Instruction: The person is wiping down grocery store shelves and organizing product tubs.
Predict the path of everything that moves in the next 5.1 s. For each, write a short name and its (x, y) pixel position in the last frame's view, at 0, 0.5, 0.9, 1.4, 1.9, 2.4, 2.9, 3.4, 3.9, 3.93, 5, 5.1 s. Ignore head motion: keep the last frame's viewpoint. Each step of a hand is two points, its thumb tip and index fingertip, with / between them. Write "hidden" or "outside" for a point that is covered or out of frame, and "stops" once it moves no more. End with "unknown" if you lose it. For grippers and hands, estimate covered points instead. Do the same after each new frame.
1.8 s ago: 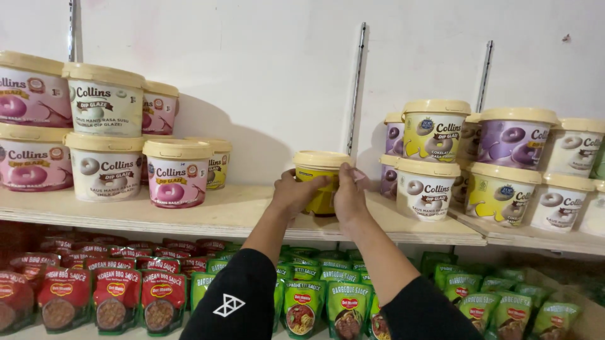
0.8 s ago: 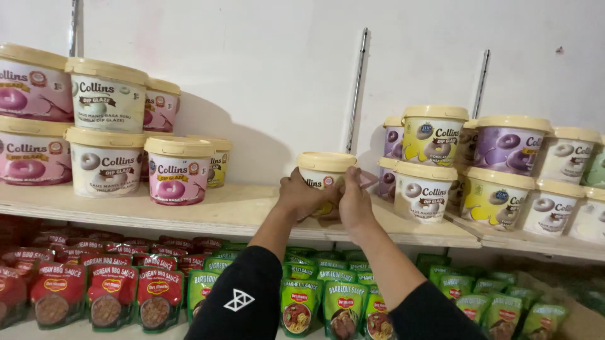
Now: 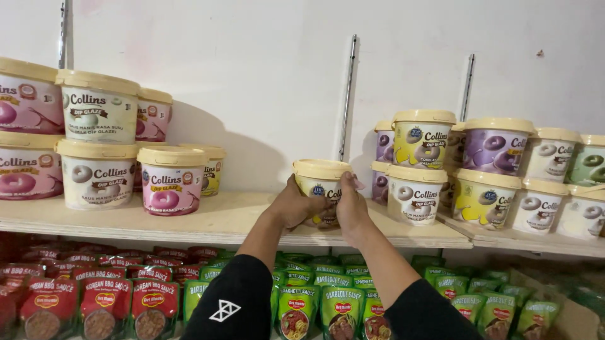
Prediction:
small yellow Collins glaze tub: (321, 193) (323, 192) (319, 190) (291, 176) (305, 180) (319, 185) (321, 190) (323, 190) (320, 192) (321, 192) (332, 190) (330, 189)
pink cleaning cloth: (357, 183) (365, 187) (362, 184) (335, 202) (308, 221) (324, 228) (322, 239) (299, 208) (275, 174) (275, 170) hidden hidden
left hand: (341, 201)/(304, 176) (343, 203)/(297, 180) (342, 200)/(296, 170) (316, 168)/(286, 185) (321, 190)/(285, 179) (329, 198)/(294, 181) (330, 232)/(290, 181) (305, 213)/(297, 191) (274, 181)/(273, 167) (272, 180)/(276, 169) (287, 207)/(285, 211) (285, 210)/(286, 213)
right hand: (342, 162)/(339, 183) (343, 163)/(335, 181) (345, 159)/(328, 184) (341, 177)/(362, 167) (303, 186)/(294, 187) (319, 187)/(347, 179) (307, 196)/(348, 177) (307, 198)/(351, 179) (298, 197)/(350, 169) (300, 197)/(353, 169) (301, 207)/(302, 186) (299, 205)/(302, 179)

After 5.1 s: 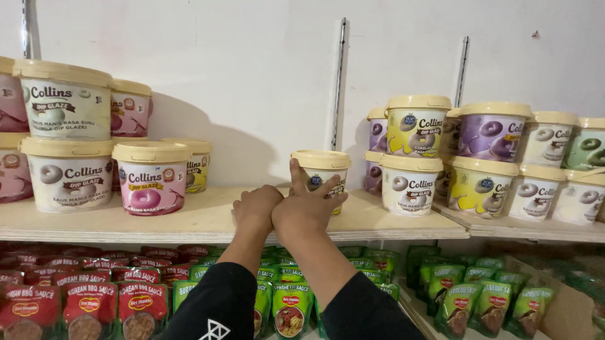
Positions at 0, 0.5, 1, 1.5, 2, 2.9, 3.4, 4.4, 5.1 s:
small yellow Collins glaze tub: (320, 183) (321, 178) (326, 171) (323, 170) (324, 169) (329, 168) stops
left hand: (273, 207)/(274, 210) (272, 203)/(271, 208) (276, 203)/(267, 204) (274, 203)/(268, 203) (270, 206)/(267, 204) (269, 204)/(267, 203) (270, 204)/(267, 203) (275, 206)/(275, 212) (288, 191)/(286, 177)
right hand: (286, 202)/(289, 173) (298, 192)/(296, 176) (305, 189)/(306, 173) (329, 161)/(327, 145) (327, 154)/(324, 146) (332, 158)/(332, 146) (333, 158)/(332, 145) (303, 208)/(309, 224) (286, 216)/(287, 170)

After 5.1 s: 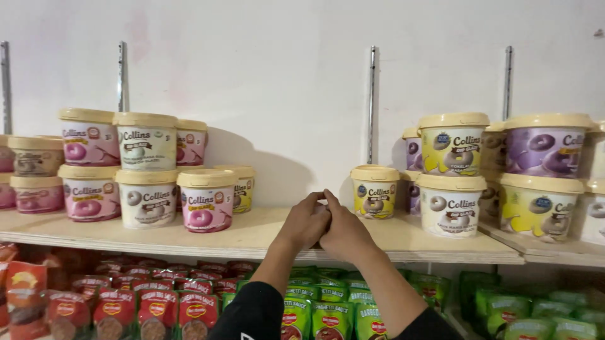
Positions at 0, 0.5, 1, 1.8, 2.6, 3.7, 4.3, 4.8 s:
small yellow Collins glaze tub: (240, 190) (240, 190) (248, 189) (258, 187) (311, 200) (318, 203) (319, 197) (322, 192)
pink cleaning cloth: hidden (299, 222) (299, 221) (312, 208) (334, 200) (343, 207) (341, 199) (328, 157)
left hand: (327, 212)/(327, 199) (233, 191)/(196, 161) (249, 167)/(245, 170) (259, 168)/(258, 169) (325, 217)/(288, 187) (328, 184)/(292, 183) (332, 217)/(299, 189) (326, 226)/(304, 171)
right hand: (325, 237)/(327, 192) (310, 228)/(316, 225) (306, 218)/(316, 222) (320, 216)/(328, 213) (339, 190)/(333, 194) (351, 156)/(345, 173) (357, 189)/(351, 184) (325, 163)/(323, 156)

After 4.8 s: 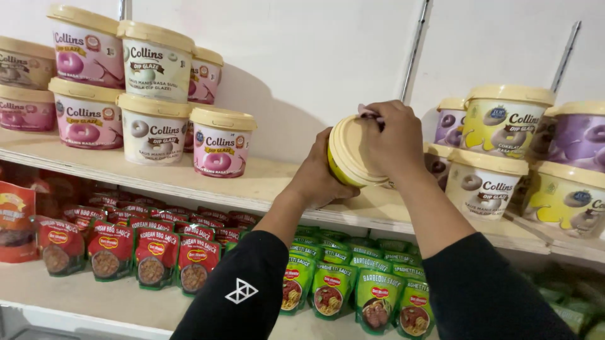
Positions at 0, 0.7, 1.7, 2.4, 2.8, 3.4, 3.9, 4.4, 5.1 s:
small yellow Collins glaze tub: (357, 154) (355, 164) (348, 167) (346, 165) (350, 168) (354, 161) (361, 169) (355, 167) (354, 164)
pink cleaning cloth: (370, 115) (361, 132) (320, 143) (309, 154) (305, 163) (319, 143) (320, 155) (324, 157) (318, 152)
left hand: (359, 191)/(338, 129) (353, 194)/(339, 134) (336, 146)/(323, 145) (316, 154)/(320, 155) (261, 101)/(276, 114) (332, 134)/(333, 149) (353, 149)/(357, 159) (337, 149)/(350, 162) (323, 153)/(338, 158)
right hand: (366, 122)/(364, 113) (376, 143)/(363, 133) (345, 157)/(340, 154) (327, 158)/(331, 159) (337, 155)/(334, 147) (342, 145)/(353, 131) (343, 131)/(363, 137) (324, 139)/(354, 138) (337, 131)/(354, 132)

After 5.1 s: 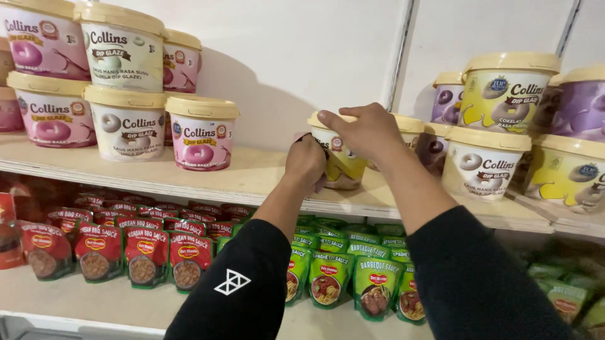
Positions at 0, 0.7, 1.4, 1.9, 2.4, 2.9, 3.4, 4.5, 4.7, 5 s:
small yellow Collins glaze tub: (339, 151) (339, 148) (344, 156) (355, 134) (357, 121) (356, 138) (370, 130) (413, 89) (409, 90) (407, 88)
pink cleaning cloth: (302, 140) (312, 177) (313, 181) (334, 186) (350, 181) (342, 163) (335, 146) (365, 176) stops
left hand: (307, 141)/(323, 145) (302, 137)/(316, 137) (314, 139)/(318, 154) (310, 135)/(326, 136) (311, 126)/(330, 142) (318, 101)/(335, 120) (337, 142)/(345, 151) (365, 165)/(365, 172) (364, 163)/(364, 170) (367, 163)/(362, 167)
right hand: (319, 117)/(339, 117) (366, 91)/(362, 104) (325, 136)/(380, 121) (339, 120)/(403, 96) (332, 139)/(428, 76) (344, 126)/(384, 100) (353, 133)/(386, 130) (401, 91)/(439, 90) (394, 90)/(435, 90) (381, 106)/(426, 91)

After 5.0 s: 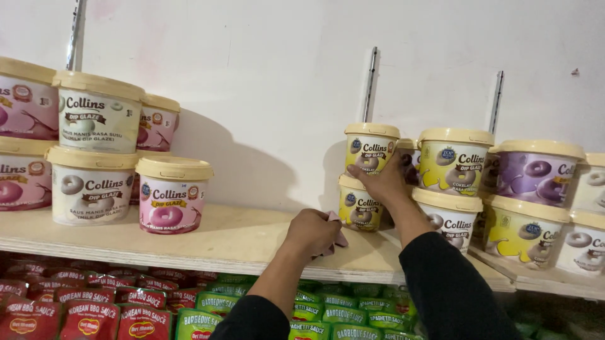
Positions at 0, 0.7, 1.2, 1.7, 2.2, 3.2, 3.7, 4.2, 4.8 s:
small pink Collins glaze tub: (173, 195) (173, 195) (173, 195) (173, 195) (173, 195) (152, 199) (237, 201) (338, 235) (370, 218)
pink cleaning cloth: (336, 233) (338, 238) (337, 234) (337, 235) (333, 235) (215, 239) (216, 234) (229, 222) (319, 161)
left hand: (337, 222)/(332, 224) (337, 224)/(335, 229) (338, 223)/(334, 226) (335, 222)/(336, 229) (336, 218)/(327, 217) (206, 232)/(195, 238) (204, 230)/(199, 235) (213, 207)/(205, 201) (359, 180)/(361, 157)
right hand: (347, 167)/(387, 153) (353, 174)/(378, 162) (350, 178)/(373, 173) (348, 182)/(386, 161) (335, 240)/(345, 242) (166, 189)/(175, 164) (259, 185)/(264, 168) (359, 218)/(365, 194) (336, 252)/(376, 195)

